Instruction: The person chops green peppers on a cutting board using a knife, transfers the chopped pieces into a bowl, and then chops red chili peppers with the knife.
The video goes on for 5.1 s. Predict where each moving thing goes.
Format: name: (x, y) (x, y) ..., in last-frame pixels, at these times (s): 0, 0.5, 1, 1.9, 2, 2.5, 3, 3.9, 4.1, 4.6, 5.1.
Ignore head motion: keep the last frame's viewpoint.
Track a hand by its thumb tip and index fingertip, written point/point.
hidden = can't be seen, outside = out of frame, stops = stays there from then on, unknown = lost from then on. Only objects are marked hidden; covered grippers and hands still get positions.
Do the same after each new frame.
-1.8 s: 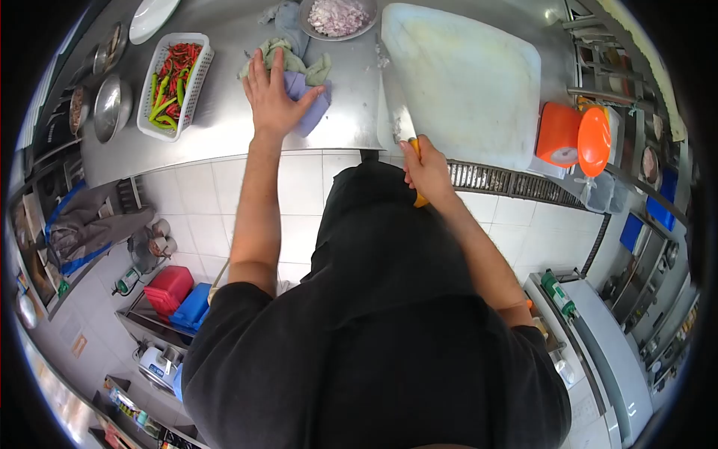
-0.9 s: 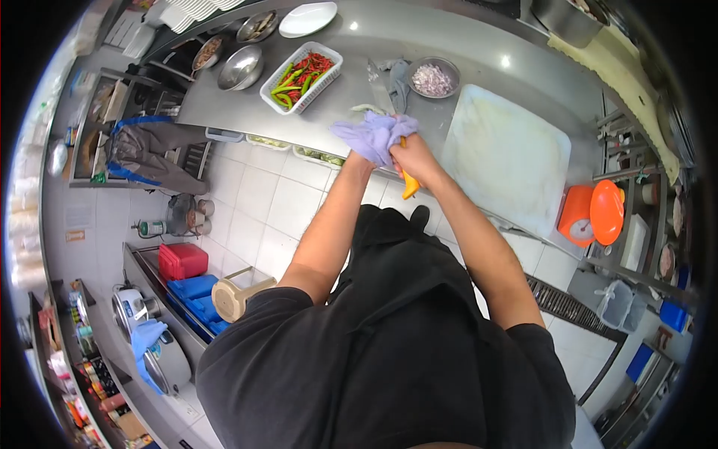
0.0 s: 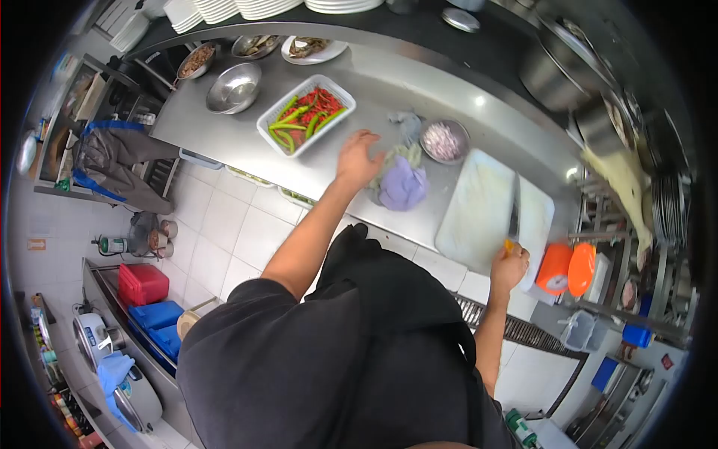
purple cloth: (403, 185) (403, 185) (403, 185) (403, 185) (403, 185) (403, 185) (403, 185) (432, 173) (423, 170) stops
small steel bowl of chopped onion: (444, 141) (442, 138) (331, 79) (184, 126) (188, 122) (203, 87) stops
white basket of red and green chilies: (306, 116) (307, 120) (320, 137) (332, 136) stops
bunch of long green peppers: hidden hidden hidden hidden hidden hidden hidden hidden hidden (326, 135) (340, 127)
left hand: (381, 155)/(375, 134) (279, 142)/(278, 150) (275, 149)/(269, 156) (182, 136)/(184, 136) (188, 132)/(190, 132) (195, 130)/(199, 131) (306, 122)/(295, 106) (427, 170)/(430, 156) (336, 132)/(335, 122) (338, 144)/(334, 141) (347, 130)/(337, 116)
right hand: (507, 247)/(518, 243) (460, 151)/(460, 157) (350, 88)/(350, 91) (356, 121)/(355, 128) (372, 132)/(371, 139) (410, 173)/(411, 174) (521, 248)/(532, 247) (502, 259)/(523, 247) (502, 259)/(522, 247) (503, 244)/(524, 234) (517, 254)/(529, 244)

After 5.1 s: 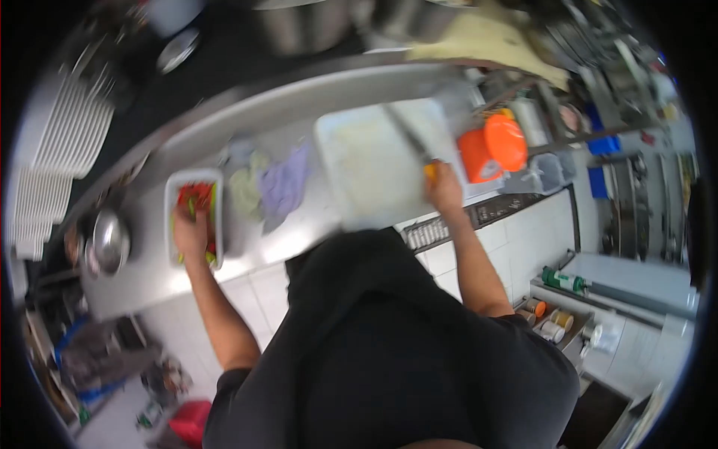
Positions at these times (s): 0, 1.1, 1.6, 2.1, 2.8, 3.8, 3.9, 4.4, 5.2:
chef's knife with yellow handle: (417, 149) (417, 149) (417, 149) (417, 149) (417, 149) (401, 166) (399, 166) (390, 161) (391, 164)
small empty steel bowl: hidden (579, 144) (297, 126) (293, 132) stops
bunch of long green peppers: (193, 213) (258, 251) (270, 220) (347, 180) (381, 161) (388, 168) stops
left hand: (200, 210)/(184, 206) (262, 248)/(262, 254) (283, 218)/(273, 224) (366, 183)/(353, 185) (387, 173)/(375, 151) (375, 178)/(385, 164) stops
right hand: (430, 179)/(435, 161) (629, 168)/(617, 149) (317, 140)/(311, 134) (372, 185)/(366, 173) (415, 186)/(422, 167) (417, 187)/(425, 181) (415, 189)/(423, 182) (406, 182)/(413, 179) (408, 187)/(413, 182)

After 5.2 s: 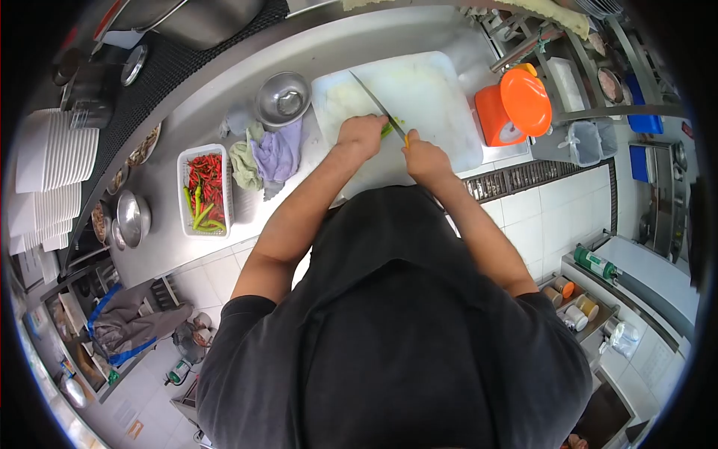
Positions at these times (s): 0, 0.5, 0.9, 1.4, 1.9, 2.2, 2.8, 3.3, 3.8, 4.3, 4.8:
chef's knife with yellow handle: (394, 123) (393, 122) (388, 123) (388, 125) (383, 124) (382, 125) (376, 125) (376, 130) (375, 135) (370, 131) (367, 131)
bunch of long green peppers: (387, 128) (384, 129) (381, 131) (380, 130) (377, 131) (376, 131) (371, 130) (365, 136) (367, 134) (363, 137) (361, 138)
left hand: (369, 135)/(382, 123) (368, 132)/(381, 121) (370, 136)/(380, 124) (369, 136)/(376, 122) (369, 140)/(372, 129) (369, 141)/(372, 131) (369, 136)/(369, 125) (359, 146)/(361, 132) (361, 144)/(364, 129) (361, 148)/(361, 136) (360, 146)/(359, 133)
right hand: (405, 149)/(413, 144) (404, 146)/(413, 141) (397, 148)/(406, 143) (397, 146)/(406, 141) (391, 157)/(401, 150) (390, 156)/(400, 149) (385, 151)/(396, 146) (382, 154)/(394, 148) (381, 161)/(394, 155) (375, 158)/(388, 151) (370, 157)/(383, 149)

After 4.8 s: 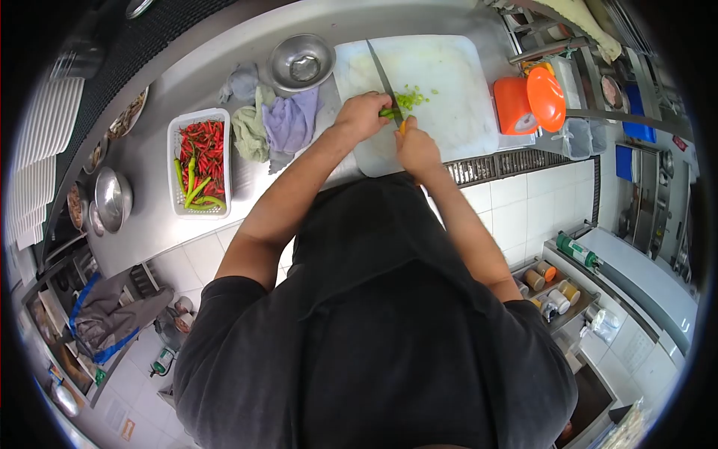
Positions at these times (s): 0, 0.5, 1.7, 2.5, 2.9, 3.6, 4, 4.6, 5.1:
chef's knife with yellow handle: (395, 106) (392, 107) (394, 112) (385, 107) (389, 112) (404, 111) (407, 118) (402, 116) (401, 118)
bunch of long green peppers: (387, 112) (386, 114) (386, 115) (382, 118) (381, 117) (385, 123) (399, 121) (413, 106) (413, 106)
left hand: (385, 120)/(385, 106) (387, 122)/(384, 109) (385, 125)/(380, 111) (378, 124)/(378, 114) (379, 123)/(377, 113) (382, 128)/(382, 123) (396, 125)/(393, 121) stops
right hand: (397, 133)/(410, 126) (394, 137)/(408, 130) (398, 139)/(411, 133) (390, 138)/(403, 132) (392, 140)/(405, 135) (410, 136)/(420, 131) (411, 144)/(420, 139) (406, 144)/(416, 140) (404, 145)/(416, 141)

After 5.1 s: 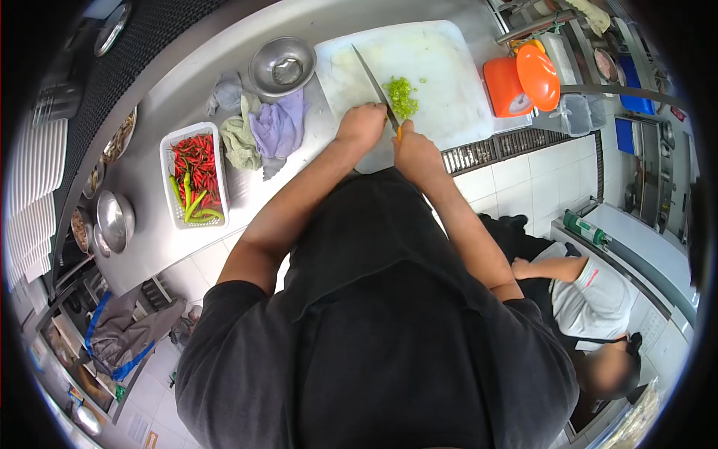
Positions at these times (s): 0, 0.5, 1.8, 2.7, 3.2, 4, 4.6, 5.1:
chef's knife with yellow handle: (389, 111) (387, 110) (391, 111) (423, 107) (429, 98) (436, 91) (413, 107) (411, 106)
pair of long green peppers: hidden hidden hidden hidden hidden hidden (180, 189) (180, 214)
left hand: (383, 120)/(378, 117) (380, 124)/(378, 118) (383, 120)/(377, 116) (372, 118)/(357, 106) (358, 120)/(357, 115) (215, 165)/(200, 160) (191, 196)/(181, 192) (171, 213)/(170, 215)
right hand: (394, 138)/(407, 133) (391, 139)/(404, 134) (403, 137)/(412, 129) (433, 134)/(442, 132) (438, 123)/(446, 124) (444, 116)/(452, 116) (427, 131)/(435, 127) (425, 127)/(434, 122)

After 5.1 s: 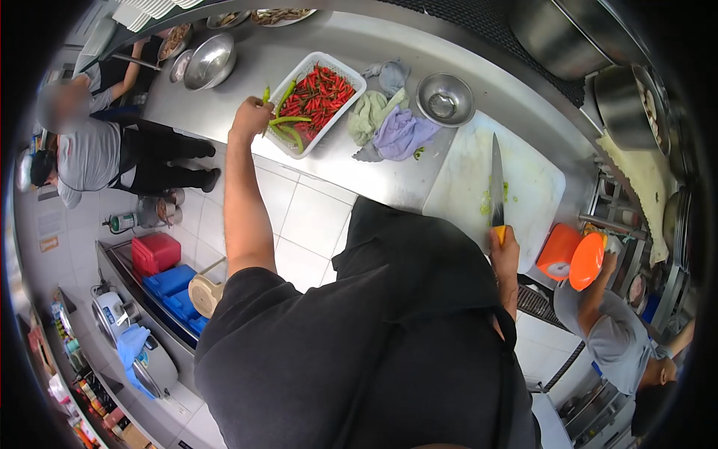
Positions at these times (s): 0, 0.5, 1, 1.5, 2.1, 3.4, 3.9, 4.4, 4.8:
chef's knife with yellow handle: (497, 209) (498, 209) (500, 210) (497, 215) (503, 218) (503, 191) (500, 192) stops
pair of long green peppers: (275, 113) (275, 108) (483, 191) (482, 191) (483, 185) stops
left hand: (272, 105)/(266, 105) (269, 117)/(264, 107) (470, 188)/(472, 179) (477, 196)/(469, 184) (464, 188)/(477, 178) (477, 184)/(490, 181) (479, 183)/(485, 178) stops
right hand: (493, 230)/(500, 232) (492, 231)/(499, 234) (494, 231)/(499, 236) (491, 234)/(496, 235) (497, 236)/(502, 240) (497, 209)/(504, 211) (493, 211)/(500, 212) stops

